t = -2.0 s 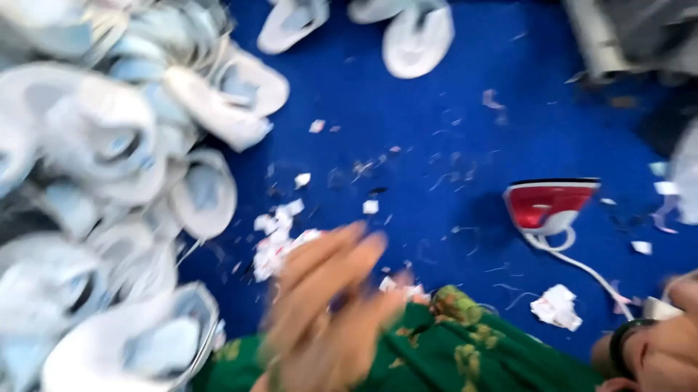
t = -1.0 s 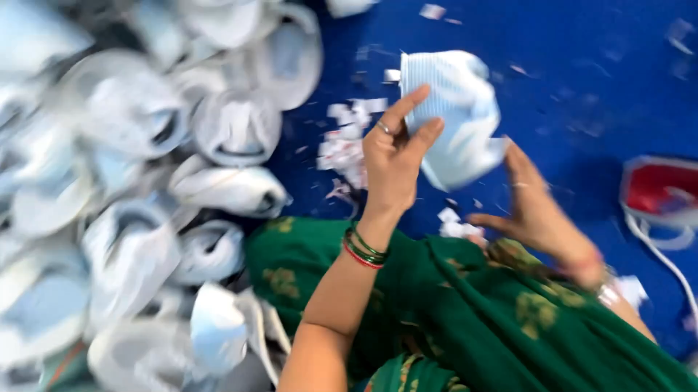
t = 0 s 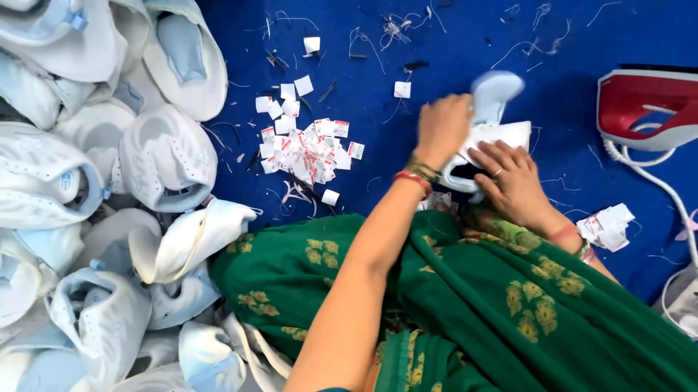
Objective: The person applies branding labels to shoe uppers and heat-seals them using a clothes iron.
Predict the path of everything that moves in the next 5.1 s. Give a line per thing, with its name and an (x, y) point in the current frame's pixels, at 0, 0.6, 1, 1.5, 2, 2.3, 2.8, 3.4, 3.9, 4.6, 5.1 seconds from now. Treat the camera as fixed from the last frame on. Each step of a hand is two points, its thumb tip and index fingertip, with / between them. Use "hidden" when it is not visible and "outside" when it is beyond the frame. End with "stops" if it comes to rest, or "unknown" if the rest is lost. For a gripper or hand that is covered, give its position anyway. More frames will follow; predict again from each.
red and white clothes iron: (651, 109) (651, 109) (651, 109) (651, 109) (651, 109) (651, 109) (651, 109) (558, 127) (541, 130) (550, 97) (592, 52)
white and light blue shoe upper: (485, 147) (460, 158) (465, 166) (469, 168) (480, 176) (472, 170) (474, 174) (471, 172) (465, 171) (467, 169) (472, 175)
small white label with red print: hidden hidden (346, 122) (476, 113) (513, 120) (512, 119) (507, 124) hidden hidden (510, 119) (507, 129)
left hand: (469, 111)/(468, 106) (338, 123)/(338, 114) (345, 120)/(341, 114) (466, 109)/(470, 104) (504, 117)/(508, 115) (485, 152)/(503, 123) (476, 147)/(498, 125) (488, 147)/(501, 131) (511, 196)/(502, 167) (513, 196)/(500, 164) (514, 189)/(497, 170)
right hand: (485, 178)/(480, 152) (467, 149)/(463, 137) (485, 159)/(471, 156) (485, 162)/(514, 131) (486, 163)/(510, 131) (487, 164)/(509, 130) (611, 136)/(654, 139) (519, 127)/(550, 110) (510, 125)/(540, 111) (510, 106)/(544, 91) (549, 57)/(586, 37)

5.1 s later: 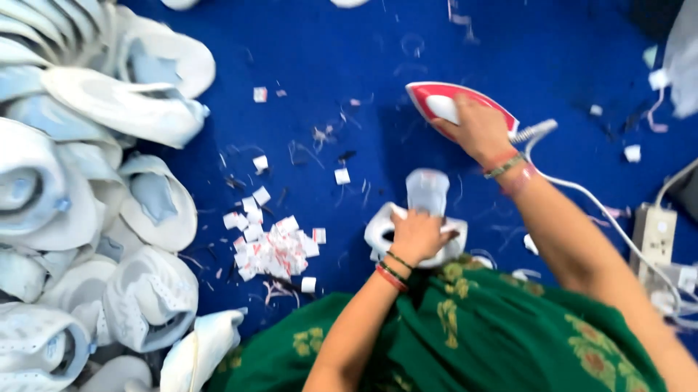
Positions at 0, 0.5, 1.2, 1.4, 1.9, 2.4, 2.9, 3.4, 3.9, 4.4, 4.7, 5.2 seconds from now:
red and white clothes iron: (460, 112) (533, 130) (517, 135) stops
white and light blue shoe upper: (156, 203) (156, 203) (156, 203) (156, 203) (128, 188) (399, 149) (441, 149) (444, 208) (448, 208) (451, 208) (434, 204) (443, 208)
left hand: (454, 229)/(437, 215) (418, 122)/(410, 89) (210, 186)/(199, 177) (207, 185)/(196, 178) (123, 227)/(99, 214) (432, 259)/(444, 250) (439, 185)/(410, 141) (439, 188)/(430, 190) (434, 187)/(427, 186) (421, 188)/(425, 177) (454, 205)/(452, 189) (460, 205)/(459, 194)
right hand: (436, 120)/(458, 98) (518, 146)/(543, 141) (506, 138)/(516, 134) (534, 167)/(538, 165) (481, 212)/(482, 201) (437, 150)/(423, 143) (496, 139)/(474, 125) (448, 232)/(444, 207) (441, 273)/(439, 224) (445, 249)/(441, 227) (487, 228)/(486, 215) (565, 228)/(566, 225)

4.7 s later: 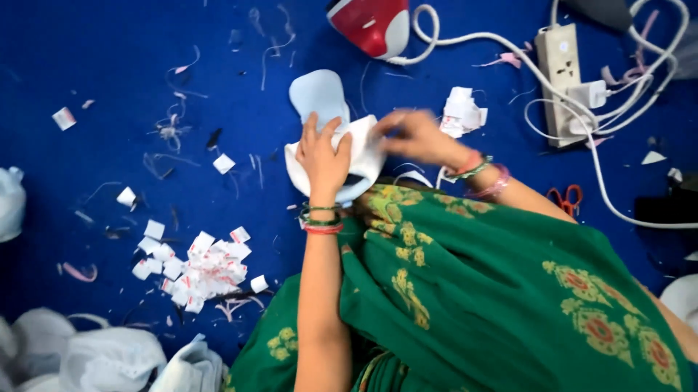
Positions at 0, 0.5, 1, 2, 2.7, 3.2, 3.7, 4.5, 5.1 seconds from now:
red and white clothes iron: (371, 25) (371, 25) (371, 25) (371, 25) (371, 25) (371, 25) (333, 72) (321, 87) (303, 49)
small white label with red print: hidden (463, 97) (344, 108) (313, 92) (310, 95) (314, 97) (312, 97) stops
left hand: (347, 141)/(338, 122) (352, 139)/(346, 124) (346, 141)/(337, 126) (331, 132)/(311, 103) (329, 134)/(311, 103) (328, 134)/(314, 102) (331, 134)/(313, 102) (374, 156)/(339, 130) (371, 156)/(336, 131)
right hand: (388, 150)/(382, 135) (467, 101)/(467, 97) (360, 101)/(359, 96) (324, 94)/(328, 93) (323, 102)/(313, 94) (373, 63)/(394, 37) (317, 90)/(318, 48) (304, 99)/(301, 64) (292, 78)/(287, 37)

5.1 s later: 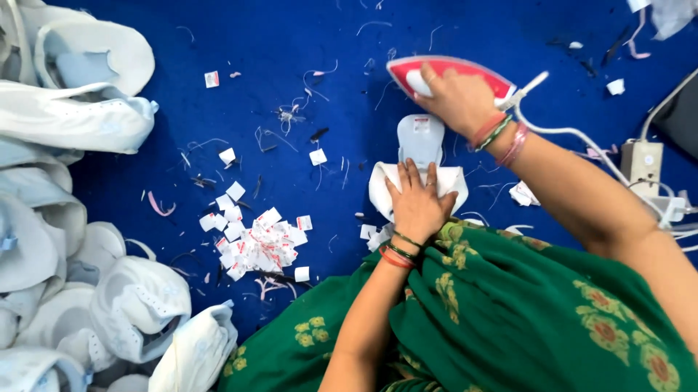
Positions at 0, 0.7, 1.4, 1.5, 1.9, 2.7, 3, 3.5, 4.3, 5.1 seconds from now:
red and white clothes iron: (449, 85) (447, 107) (520, 71) (516, 72) (527, 90) stops
white and light blue shoe upper: (419, 180) (420, 180) (422, 177) (408, 30) hidden hidden hidden hidden hidden hidden
white and light blue shoe upper: (196, 348) (196, 348) (196, 348) (196, 348) (196, 348) (141, 273) (409, 134) (440, 144) (437, 173) (428, 175)
left hand: (455, 196)/(430, 163) (455, 194)/(430, 162) (411, 132)/(399, 121) (377, 54)/(362, 20) (253, 208)/(232, 207) (164, 257)/(95, 258) (372, 207)/(348, 162) (435, 173)/(417, 134) (424, 151)/(414, 147) (411, 225)/(412, 217)
right hand: (415, 105)/(424, 71) (422, 108)/(439, 84) (508, 90)/(535, 78) (505, 89)/(529, 78) (506, 88)/(512, 88) (367, 222)/(352, 184) (436, 140)/(436, 102) (499, 113)/(456, 104) (438, 230)/(430, 194) (429, 214)/(418, 184)

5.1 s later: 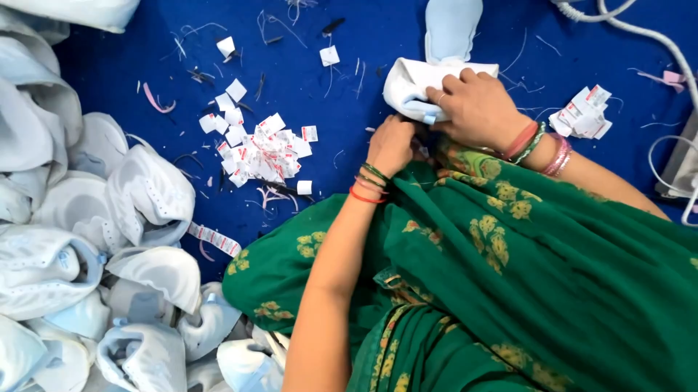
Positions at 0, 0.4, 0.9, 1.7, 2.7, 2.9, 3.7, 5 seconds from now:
red and white clothes iron: outside outside outside outside outside outside (547, 39) (520, 55)
white and light blue shoe upper: (442, 78) (450, 82) (448, 117) (440, 117) (447, 121) (449, 120) (445, 116) (438, 119)
small white label with red print: hidden (406, 136) (481, 40) (474, 46) (475, 51) (477, 49) (474, 48) hidden
left hand: (414, 144)/(417, 134) (400, 135)/(407, 128) (475, 36)/(480, 35) (449, 94)/(467, 51) (444, 93)/(469, 52) (445, 91)/(470, 53) (445, 86)/(464, 55) (484, 141)/(469, 102)
right hand: (435, 130)/(428, 91) (442, 141)/(437, 101) (451, 116)/(479, 69) (455, 118)/(480, 48) (575, 12)/outside outside (501, 51)/(523, 6) (480, 73)/(486, 33)

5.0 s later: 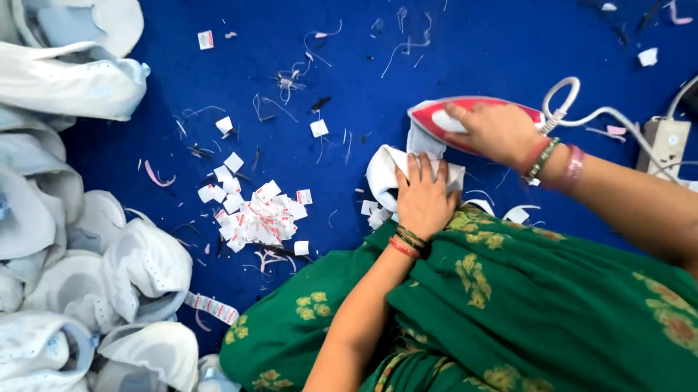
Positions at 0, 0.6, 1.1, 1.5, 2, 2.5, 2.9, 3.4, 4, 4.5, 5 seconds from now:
red and white clothes iron: (474, 125) (453, 96) (480, 93) (519, 88) stops
white and light blue shoe upper: (414, 172) (415, 187) hidden hidden hidden hidden hidden hidden hidden hidden hidden
white and light blue shoe upper: (145, 272) (145, 272) (145, 272) (99, 311) (362, 214) (398, 144) (426, 156) (399, 124) (415, 136) (415, 140) (422, 151)
small white label with red print: hidden hidden hidden hidden hidden hidden hidden hidden hidden (386, 196) (373, 142)
left hand: (458, 191)/(440, 157) (440, 189)/(428, 165) (305, 41)/(290, 18) (169, 263)/(110, 278) (369, 154)/(375, 122) (396, 164)/(376, 152) (418, 113)/(414, 113) (381, 191)/(376, 188) (384, 190)/(380, 184) (388, 192)/(384, 188) (370, 144)/(368, 137)
right hand: (446, 134)/(446, 102) (431, 97)/(443, 64) unknown

